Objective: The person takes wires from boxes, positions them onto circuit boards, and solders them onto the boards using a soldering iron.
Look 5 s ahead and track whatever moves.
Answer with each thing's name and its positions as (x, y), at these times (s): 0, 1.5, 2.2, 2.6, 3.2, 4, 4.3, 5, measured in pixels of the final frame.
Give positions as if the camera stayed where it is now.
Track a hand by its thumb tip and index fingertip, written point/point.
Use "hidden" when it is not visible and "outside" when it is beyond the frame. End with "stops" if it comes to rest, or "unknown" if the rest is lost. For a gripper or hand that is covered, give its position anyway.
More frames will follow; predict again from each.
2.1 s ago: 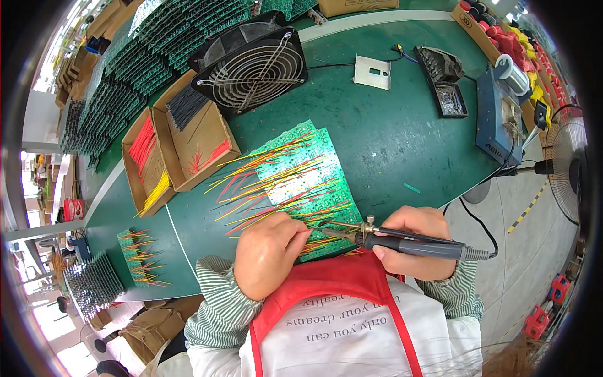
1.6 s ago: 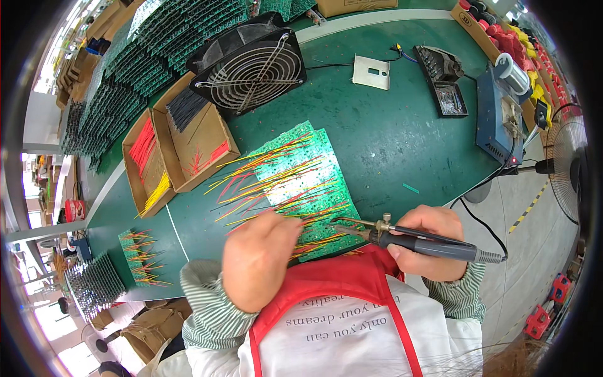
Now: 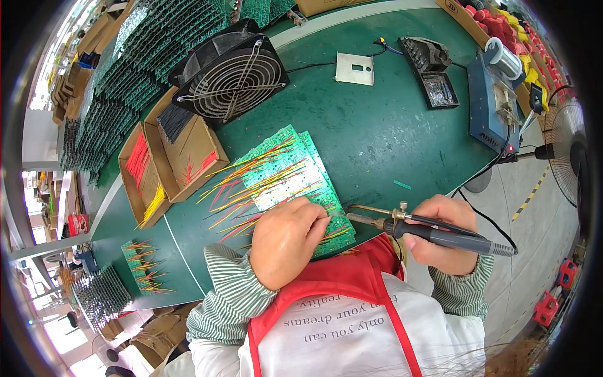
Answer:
soldering iron with grey handle: (433, 235) (397, 263) (410, 208) (411, 217) (417, 247) (403, 272) (404, 271) (417, 266)
single red wire: hidden hidden (212, 156) (202, 151) (206, 174) (304, 255) (304, 254) (321, 246)
right hand: (407, 238)/(416, 225) (371, 271)/(378, 259) (389, 215)/(398, 200) (390, 224)/(400, 209) (395, 248)/(404, 235) (378, 277)/(387, 265) (381, 275)/(389, 264) (396, 270)/(402, 258)

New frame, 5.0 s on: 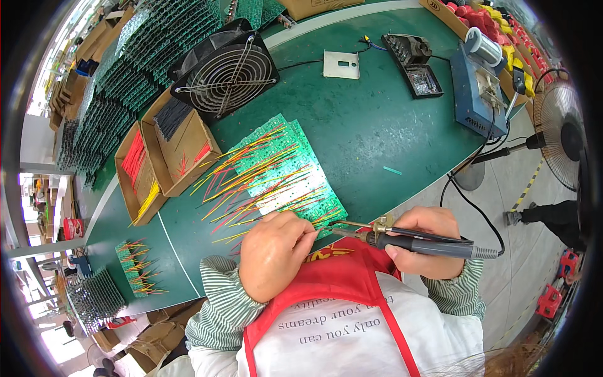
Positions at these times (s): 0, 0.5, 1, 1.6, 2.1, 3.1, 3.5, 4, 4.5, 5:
soldering iron with grey handle: (413, 243) (426, 241) (425, 237) (415, 210) (410, 199) (404, 176) (399, 172) (388, 167) (380, 162) (395, 171)
green circuit board with red and yellow wires: (281, 179) (281, 179) (281, 179) (264, 189) (251, 168) (120, 275) (125, 264) stops
left hand: (313, 236)/(307, 234) (315, 232)/(309, 228) (324, 229)/(320, 226) (228, 182)/(227, 159) (189, 143)/(199, 134) (123, 301)/(128, 297) (121, 280)/(124, 283) (147, 160)/(143, 156) (140, 159)/(138, 156) (135, 158)/(136, 152)
right hand: (391, 249)/(396, 236) (404, 244)/(411, 229) (404, 241)/(411, 227) (392, 212)/(400, 199) (386, 198)/(391, 185) (394, 181)/(398, 168) (389, 177)/(392, 163) (373, 169)/(380, 159) (355, 163)/(363, 153) (367, 170)/(375, 160)

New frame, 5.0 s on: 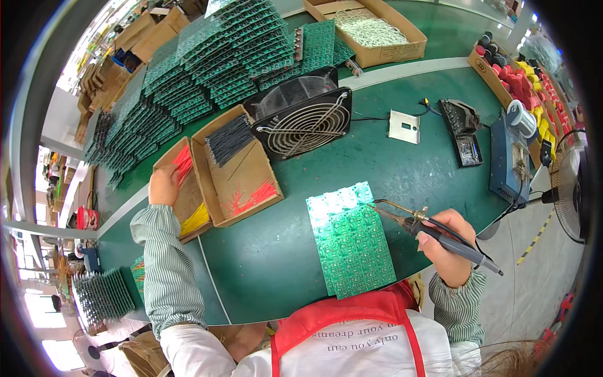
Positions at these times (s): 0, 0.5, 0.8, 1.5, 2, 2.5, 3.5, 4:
soldering iron with grey handle: (443, 239) (446, 243) (442, 246) (423, 228) (411, 234) (400, 232) (418, 227) (420, 225)
bunch of red wires: (179, 168) (150, 200) (149, 220) (304, 201) (301, 223) (299, 222) (316, 215) (316, 215)
left hand: (175, 173)/(176, 167) (175, 195)/(173, 194) (176, 200)/(176, 201) (313, 205)/(309, 200) (310, 225)/(304, 222) (311, 224)/(305, 221) (326, 218)/(320, 214) (326, 219)/(321, 216)
right hand: (421, 237)/(428, 228) (426, 241)/(432, 232) (420, 242)/(427, 232) (398, 228)/(403, 215) (387, 236)/(393, 226) (376, 234)/(382, 224) (396, 229)/(400, 219) (398, 226)/(402, 216)

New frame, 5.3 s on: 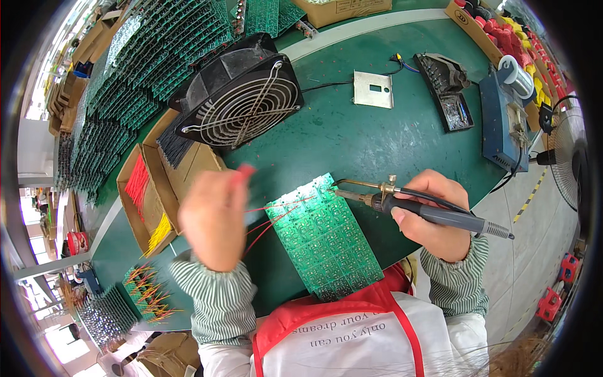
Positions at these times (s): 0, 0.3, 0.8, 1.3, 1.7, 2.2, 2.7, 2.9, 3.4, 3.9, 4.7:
soldering iron with grey handle: (424, 211) (430, 207) (428, 204) (428, 230) (391, 250) (394, 249) (405, 250) (395, 251) (393, 248) (407, 247) (409, 243)
bunch of red wires: (241, 175) (309, 191) (314, 187) (236, 198) (275, 238) (278, 238) (270, 242) (274, 243) (272, 243) (273, 237) (295, 229)
left hand: (254, 186)/(248, 182) (313, 194)/(306, 189) (322, 192)/(312, 187) (248, 202)/(243, 198) (287, 240)/(280, 234) (285, 241)/(278, 235) (275, 242)/(269, 237) (280, 243)/(274, 239) (280, 244)/(274, 240) (271, 238)/(265, 232) (302, 234)/(296, 231)
right hand: (397, 215)/(403, 201) (404, 209)/(411, 196) (401, 207)/(408, 195) (402, 232)/(408, 218) (362, 254)/(371, 244) (366, 252)/(374, 241) (378, 252)/(386, 241) (367, 255)/(376, 243) (364, 252)/(373, 240) (381, 251)/(388, 239) (382, 247)/(389, 234)

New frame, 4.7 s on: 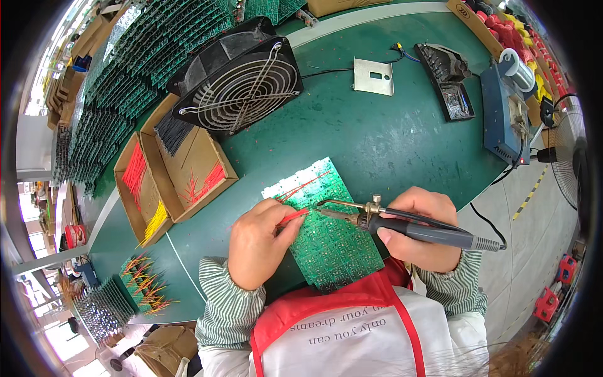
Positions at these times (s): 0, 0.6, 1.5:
soldering iron with grey handle: (411, 230) (428, 226) (422, 225)
bunch of red wires: (292, 216) (302, 208) (305, 208)
left hand: (300, 221)/(293, 218) (309, 212)/(301, 206) (314, 212)/(306, 209)
right hand: (383, 233)/(390, 220) (401, 228)/(409, 214) (397, 226)/(404, 214)

